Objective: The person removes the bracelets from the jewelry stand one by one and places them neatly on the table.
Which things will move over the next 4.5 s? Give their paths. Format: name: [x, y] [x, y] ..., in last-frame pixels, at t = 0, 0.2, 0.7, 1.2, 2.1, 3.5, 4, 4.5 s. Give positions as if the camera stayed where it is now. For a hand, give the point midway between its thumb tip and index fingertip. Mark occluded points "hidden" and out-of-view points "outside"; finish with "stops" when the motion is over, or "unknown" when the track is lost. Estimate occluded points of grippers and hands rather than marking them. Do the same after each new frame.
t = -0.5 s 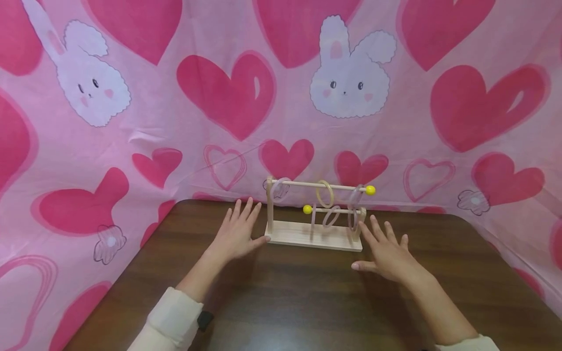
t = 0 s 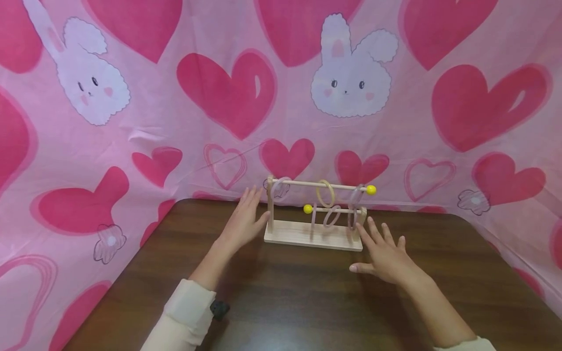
left hand: [264, 201] [265, 189] [264, 172] [270, 172] stops

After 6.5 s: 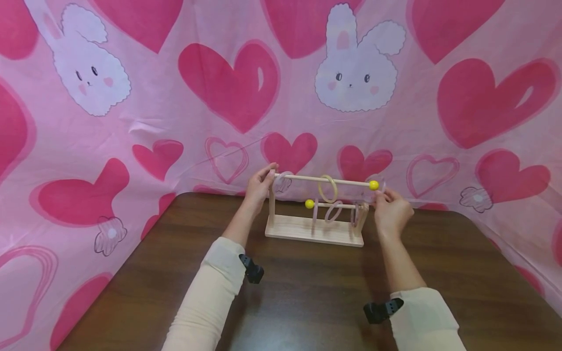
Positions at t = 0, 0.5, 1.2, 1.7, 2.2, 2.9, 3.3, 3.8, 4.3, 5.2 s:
translucent purple bracelet: [373, 190] [378, 191] [375, 196] [368, 203] [350, 209] [330, 216] [318, 222] [302, 242] [298, 265] [290, 263]
right hand: [383, 190] [387, 191] [384, 200] [379, 205] [365, 210] [341, 217] [329, 222] [311, 240] [307, 261] [299, 260]

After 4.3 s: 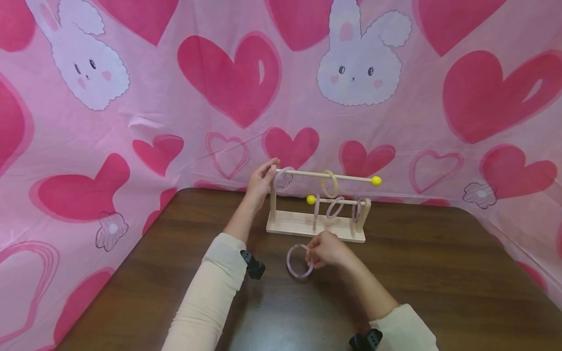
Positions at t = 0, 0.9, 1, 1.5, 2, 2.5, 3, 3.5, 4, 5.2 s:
translucent purple bracelet: [299, 261] [292, 259] stops
right hand: [308, 258] [300, 256] [299, 254] [296, 252] [295, 250] [297, 251] [303, 244] [319, 219] [341, 195] [337, 187]

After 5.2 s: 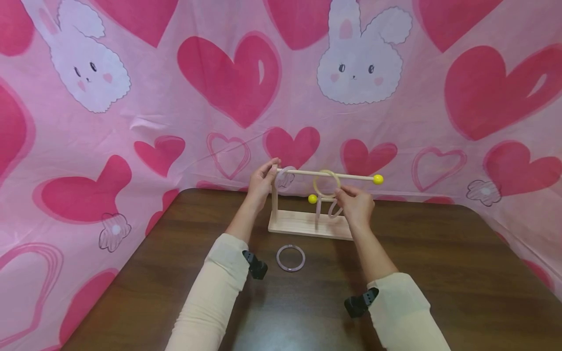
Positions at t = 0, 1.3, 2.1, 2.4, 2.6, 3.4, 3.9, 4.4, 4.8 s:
yellow bracelet: [327, 183] [339, 179] [349, 178] [352, 179] [354, 180] [366, 182] [370, 182] [372, 184] [373, 185]
right hand: [339, 186] [352, 183] [361, 183] [366, 184] [367, 185] [377, 189] [381, 190] [382, 193] [382, 196]

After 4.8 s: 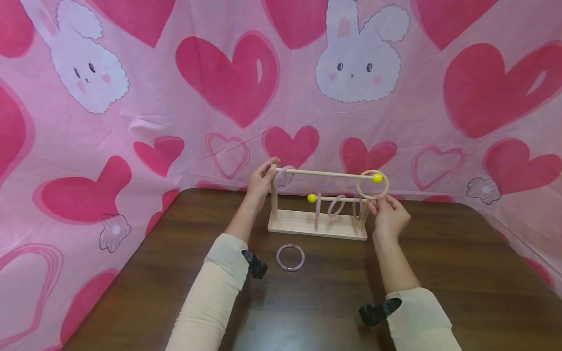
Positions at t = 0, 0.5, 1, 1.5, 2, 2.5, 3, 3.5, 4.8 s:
yellow bracelet: [372, 184] [367, 189] [363, 193] [354, 200] [348, 205] [339, 214] [329, 229] [326, 241] [325, 256]
right hand: [381, 195] [376, 201] [373, 204] [366, 208] [359, 213] [352, 221] [345, 232] [341, 241] [338, 254]

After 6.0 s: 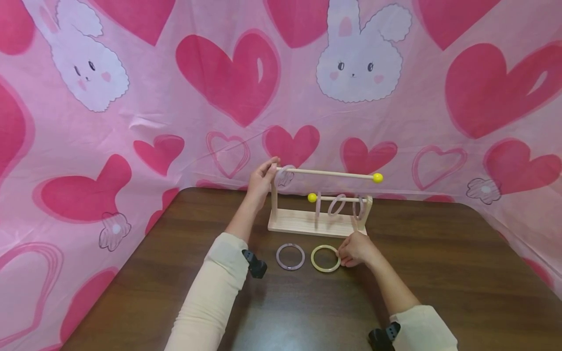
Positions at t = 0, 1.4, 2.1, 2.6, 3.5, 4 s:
pale lilac bracelet: [285, 177] [285, 177] [285, 177] [284, 178] [287, 178] [297, 179]
right hand: [339, 258] [315, 228] [293, 193] [282, 186] [285, 188] [303, 184]

